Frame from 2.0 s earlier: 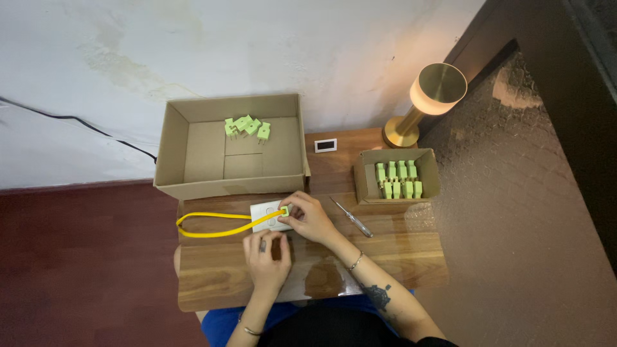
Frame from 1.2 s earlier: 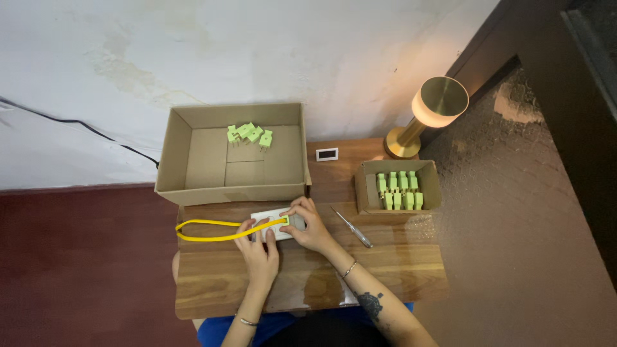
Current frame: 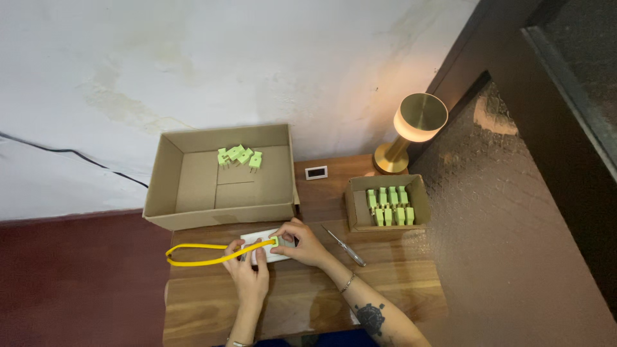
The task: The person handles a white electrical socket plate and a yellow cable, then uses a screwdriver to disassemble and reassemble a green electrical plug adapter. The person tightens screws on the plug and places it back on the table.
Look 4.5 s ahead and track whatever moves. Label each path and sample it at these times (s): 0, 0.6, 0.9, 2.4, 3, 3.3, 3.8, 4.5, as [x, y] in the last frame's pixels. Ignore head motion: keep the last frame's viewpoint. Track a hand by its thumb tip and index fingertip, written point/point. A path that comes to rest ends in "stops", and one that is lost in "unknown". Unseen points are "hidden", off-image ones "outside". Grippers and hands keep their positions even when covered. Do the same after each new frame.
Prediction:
left hand: [260, 250]/[261, 238] [258, 251]/[259, 240] [257, 252]/[259, 240] [268, 251]/[265, 243] [261, 250]/[249, 234] [262, 249]/[251, 235] [254, 248]/[248, 235] [261, 250]/[260, 240]

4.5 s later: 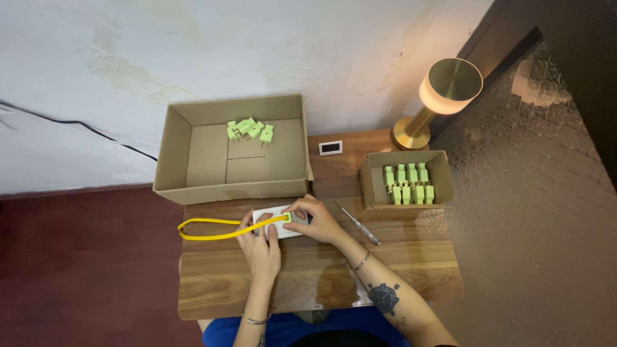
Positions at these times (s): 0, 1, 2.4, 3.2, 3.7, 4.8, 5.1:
left hand: [272, 226]/[271, 216] [278, 223]/[272, 217] [266, 226]/[263, 212] [269, 225]/[266, 212] [277, 226]/[275, 217] [269, 225]/[261, 210] [272, 224]/[259, 210]

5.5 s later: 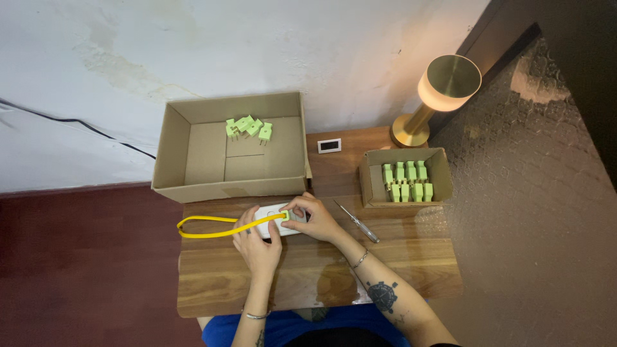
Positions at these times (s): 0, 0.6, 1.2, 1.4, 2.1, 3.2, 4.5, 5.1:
green plug on yellow cable: [285, 215] [285, 215] [286, 216] [286, 216] [286, 216] [287, 233] [328, 237] [331, 236]
yellow cable: [179, 227] [179, 227] [179, 227] [179, 227] [179, 227] [177, 237] stops
left hand: [273, 222]/[258, 207] [277, 223]/[261, 208] [282, 227]/[264, 207] [287, 231]/[268, 207] [290, 234]/[269, 209] [288, 238]/[267, 210] [330, 242]/[330, 232] [334, 242]/[331, 232]
right hand: [281, 226]/[284, 211] [281, 226]/[284, 212] [282, 227]/[282, 210] [285, 226]/[284, 208] [281, 224]/[283, 214] [277, 244]/[280, 229] [338, 243]/[332, 225] [359, 230]/[363, 224]

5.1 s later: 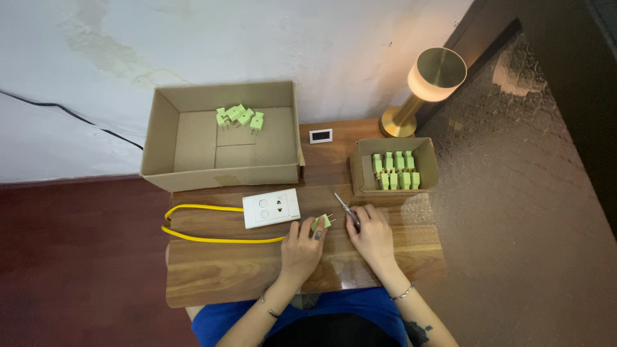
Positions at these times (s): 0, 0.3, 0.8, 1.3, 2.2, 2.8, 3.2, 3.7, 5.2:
clear-handled screwdriver: [350, 212] [353, 211] [357, 216] [345, 224] [350, 225] stops
right hand: [349, 217]/[352, 212] [352, 218]/[352, 210] [355, 221]/[356, 216] [348, 229]/[349, 224] [351, 229]/[352, 225] [350, 228]/[353, 223] [352, 229]/[356, 224] [354, 235]/[360, 231] [350, 230]/[361, 233]

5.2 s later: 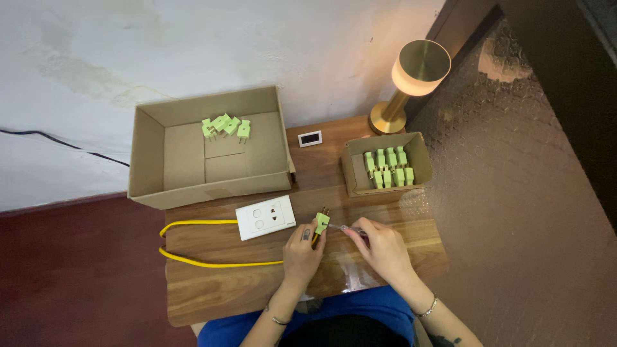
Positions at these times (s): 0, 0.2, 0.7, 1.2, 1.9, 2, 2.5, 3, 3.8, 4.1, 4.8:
right hand: [346, 232]/[358, 234] [345, 235]/[355, 235] [354, 235]/[349, 237] [353, 228]/[354, 219] [350, 233]/[349, 228] [348, 234]/[345, 234] [353, 223]/[350, 220] [353, 223]/[354, 221] [353, 224]/[352, 222] [351, 225]/[350, 222] [348, 234]/[353, 234]

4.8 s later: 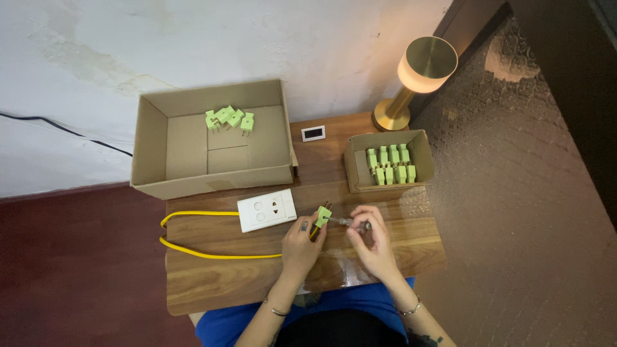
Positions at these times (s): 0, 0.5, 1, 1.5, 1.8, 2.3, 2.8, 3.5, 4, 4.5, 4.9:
right hand: [350, 228]/[355, 228] [349, 227]/[354, 222] [350, 227]/[357, 220] [355, 223]/[352, 216] [359, 223]/[361, 210] [358, 221]/[360, 215] [354, 228]/[364, 215] [366, 224]/[358, 215] [361, 221]/[361, 215] [360, 226]/[357, 218] [362, 223]/[362, 217]

